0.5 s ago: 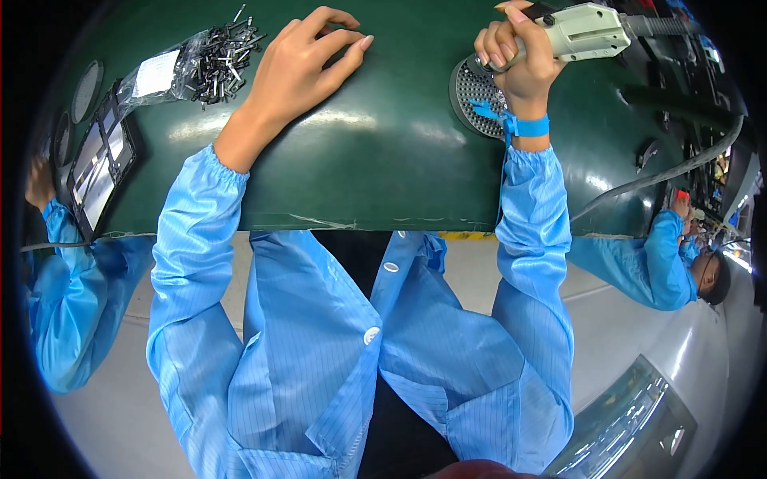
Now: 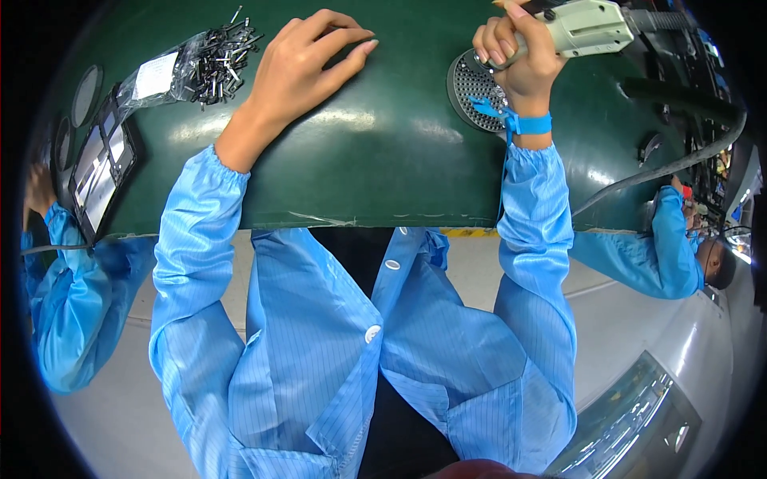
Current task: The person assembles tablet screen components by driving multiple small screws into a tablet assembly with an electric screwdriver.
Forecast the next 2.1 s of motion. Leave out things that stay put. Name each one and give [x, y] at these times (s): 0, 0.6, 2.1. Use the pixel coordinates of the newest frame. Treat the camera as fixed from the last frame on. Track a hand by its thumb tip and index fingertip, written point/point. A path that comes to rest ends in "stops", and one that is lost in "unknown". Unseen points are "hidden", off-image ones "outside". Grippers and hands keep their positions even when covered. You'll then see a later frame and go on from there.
pale green electric screwdriver: [576, 30] [599, 51] [598, 51]
left hand: [370, 50]/[368, 39] [432, 105]/[436, 87] [435, 107]/[430, 91]
right hand: [519, 9]/[504, 6] [516, 20]/[480, 13] [517, 23]/[486, 9]

